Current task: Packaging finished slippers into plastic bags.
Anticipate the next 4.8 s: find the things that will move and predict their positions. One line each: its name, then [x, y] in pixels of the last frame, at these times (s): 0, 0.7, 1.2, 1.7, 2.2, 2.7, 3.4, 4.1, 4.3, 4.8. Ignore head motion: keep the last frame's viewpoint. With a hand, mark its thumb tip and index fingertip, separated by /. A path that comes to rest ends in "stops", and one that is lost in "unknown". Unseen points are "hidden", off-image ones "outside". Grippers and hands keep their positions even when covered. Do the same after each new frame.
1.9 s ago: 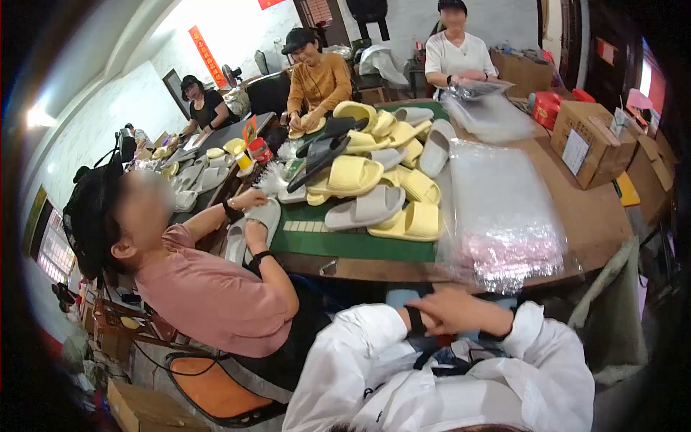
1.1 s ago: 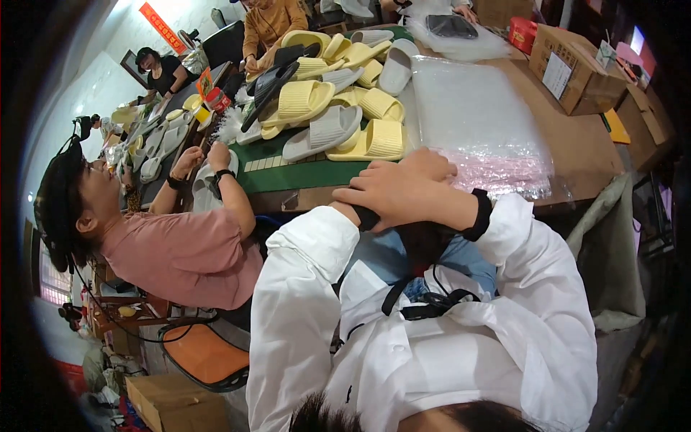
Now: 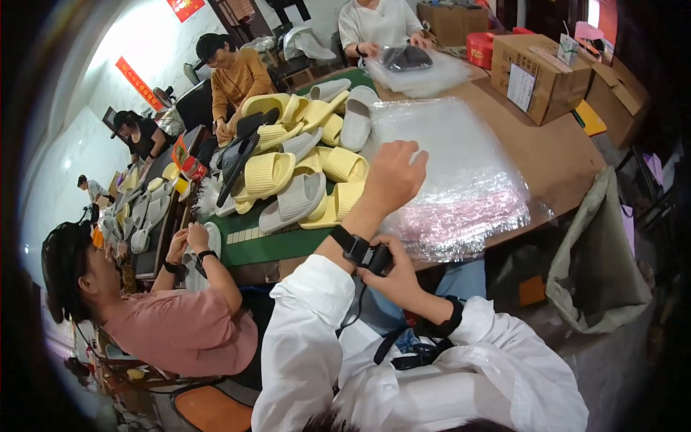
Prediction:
pair of black slippers: [240, 153] [240, 153] [240, 153] [243, 149] [256, 96] [436, 126] [446, 153] [444, 152] [447, 148] [451, 135]
left hand: [417, 163]/[419, 153] [491, 232]/[493, 206] [408, 217]/[410, 199] [233, 158]/[219, 167] [249, 88]/[249, 95] [430, 93]/[418, 90] [316, 317]/[318, 320] [297, 324]/[302, 323] [306, 338]/[312, 335] [428, 196]/[432, 182]
right hand: [358, 270]/[369, 244] [437, 105]/[433, 109] [426, 209]/[424, 189] [415, 217]/[417, 198] [413, 224]/[415, 203] [407, 226]/[406, 207] [418, 225]/[414, 206] [436, 159]/[440, 149] [431, 152]/[432, 147] [444, 112]/[441, 111]

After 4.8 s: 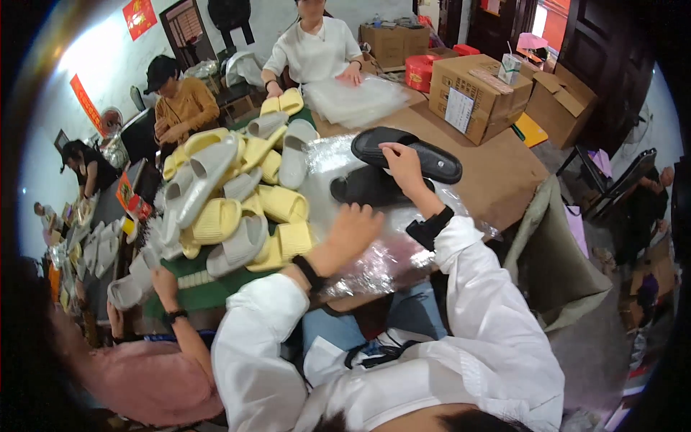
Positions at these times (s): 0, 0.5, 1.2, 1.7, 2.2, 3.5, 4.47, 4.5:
pair of black slippers: [394, 168] [383, 184] [442, 210] [443, 280] [431, 264] [382, 186] [381, 199] [381, 199]
clear plastic bag: [383, 221] [383, 221] [369, 206] [381, 202] [385, 196] [384, 203] [382, 213] [382, 213]
left hand: [373, 232]/[377, 218] [382, 258]/[387, 237] [367, 256]/[372, 237] [375, 237]/[379, 228] [382, 254]/[387, 229] [384, 249]/[403, 222] [344, 253]/[364, 239] [345, 252]/[363, 239]
right hand: [387, 147]/[384, 146] [384, 177]/[386, 160] [467, 206]/[460, 190] [456, 281]/[446, 262] [435, 281]/[429, 265] [388, 182]/[398, 169] [281, 391]/[287, 396] [279, 391]/[286, 396]

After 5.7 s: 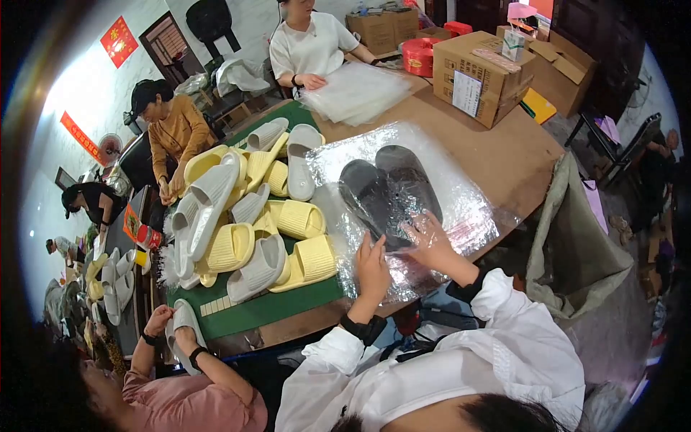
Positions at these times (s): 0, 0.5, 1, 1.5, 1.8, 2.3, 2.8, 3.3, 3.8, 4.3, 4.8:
pair of black slippers: [391, 194] [382, 192] [403, 201] [446, 164] [493, 137] [493, 164] stops
pair of light grey slippers: [203, 211] [203, 211] [203, 211] [203, 211] [203, 211] [203, 211] [182, 206] [376, 201] [394, 216] [385, 221] [378, 206]
clear plastic bag: [402, 205] [394, 204] [417, 197] [455, 173] [498, 141] [498, 169] stops
left hand: [380, 252]/[382, 236] [381, 262]/[385, 251] [390, 250]/[392, 236] [415, 275]/[408, 256] [416, 277]/[409, 260] [246, 225]/[215, 213] [204, 250]/[188, 243] [386, 227]/[384, 206] [432, 280]/[429, 251] [405, 282]/[399, 262] [405, 281]/[395, 278]
right hand: [401, 252]/[402, 227] [419, 221]/[422, 197] [414, 254]/[392, 265] [489, 187]/[487, 170] [525, 162]/[514, 164] [398, 247]/[393, 226] [379, 258]/[376, 236] [383, 260]/[379, 237] [429, 226]/[445, 199] [415, 233]/[418, 205] [364, 211]/[374, 196]

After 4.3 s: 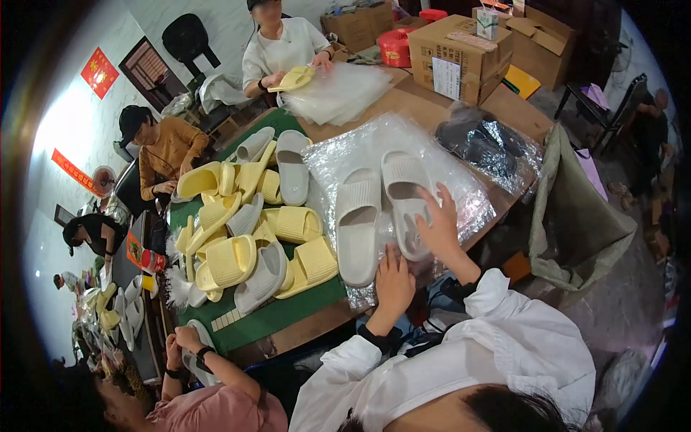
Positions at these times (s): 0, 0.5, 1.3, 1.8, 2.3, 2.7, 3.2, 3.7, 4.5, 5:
pair of light grey slippers: [383, 212] [376, 198] [382, 191] [430, 268] [431, 266] [427, 270] [447, 225] [425, 193] [404, 185] [404, 185]
clear plastic bag: [394, 194] [394, 194] [394, 194] [400, 180] [406, 182] [403, 182] [396, 177] [408, 179] [403, 191] [401, 191]
left hand: [411, 271]/[402, 252] [410, 270]/[400, 268] [410, 267]/[404, 244] [386, 248]/[378, 219] [363, 235]/[362, 217] [364, 217]/[360, 202] [385, 220]/[384, 199] [418, 242]/[432, 218] [393, 253]/[386, 223] [391, 257]/[387, 224]
right hand: [415, 221]/[415, 193] [362, 205]/[371, 188] [407, 216]/[396, 189] [469, 283]/[444, 265] [465, 276]/[443, 258] [460, 273]/[437, 259] [455, 237]/[448, 226] [420, 216]/[425, 202] [419, 244]/[422, 233] [444, 229]/[449, 230]

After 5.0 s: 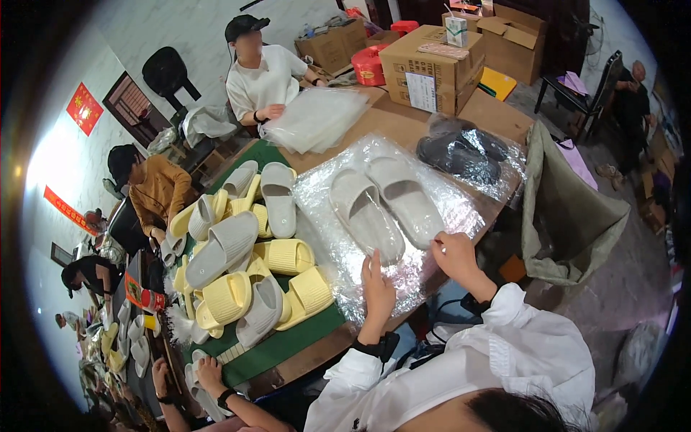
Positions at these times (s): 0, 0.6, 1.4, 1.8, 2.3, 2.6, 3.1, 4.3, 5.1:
pair of black slippers: [462, 153] [462, 153] [462, 153] [462, 153] [462, 153] [483, 155] [606, 152] hidden hidden
pair of light grey slippers: [385, 208] [399, 213] [451, 131] [451, 141] [446, 139] [452, 134] [595, 113] [551, 225] hidden
clear plastic bag: [471, 158] [471, 158] [471, 158] [471, 158] [495, 162] [486, 159] [606, 155] hidden hidden
clear plastic bag: [385, 216] [396, 213] [445, 134] [454, 145] [444, 143] [448, 137] [553, 109] [553, 229] hidden
left hand: [383, 280]/[376, 249] [400, 265]/[395, 241] [420, 274]/[415, 253] [418, 276]/[415, 259] [437, 277]/[439, 260] [464, 293]/[474, 278] [517, 270]/[533, 245] [523, 253]/[536, 250] [381, 205]/[375, 194]
right hand: [433, 246]/[438, 247] [431, 245]/[402, 258] [469, 154]/[468, 145] [484, 167]/[518, 174] [507, 173]/[516, 170] [485, 149]/[480, 149] [609, 130]/[599, 115] [559, 258]/[567, 268] [453, 206]/[452, 193]

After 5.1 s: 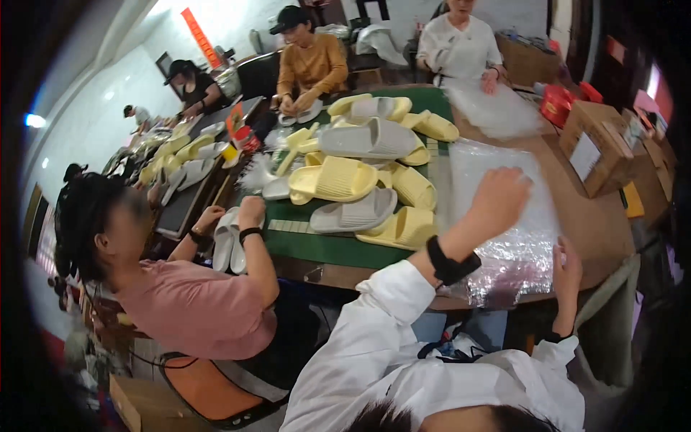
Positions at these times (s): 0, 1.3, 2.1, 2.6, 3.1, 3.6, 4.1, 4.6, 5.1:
pair of light grey slippers: [367, 139] [437, 110] [518, 206] [502, 215] [519, 211] [556, 276] [510, 286] [521, 268] [515, 261]
clear plastic bag: [499, 227] [499, 227] [499, 227] [499, 227] [499, 227] [489, 223] [497, 210] [492, 208] [491, 209]
left hand: [516, 205]/[517, 194] [437, 184]/[420, 156] [484, 272]/[488, 256] [473, 266]/[476, 256] [472, 262]/[478, 247] [477, 226]/[477, 226] [472, 230]/[474, 227] [489, 250]/[491, 230] [481, 255]/[488, 238]
right hand: [551, 249]/[555, 239] [447, 127]/[455, 109] [539, 196]/[545, 181] [512, 224]/[515, 209] [527, 223]/[529, 208] [561, 305]/[560, 278] [523, 299]/[519, 286] [514, 284]/[518, 272] [502, 278]/[510, 262]

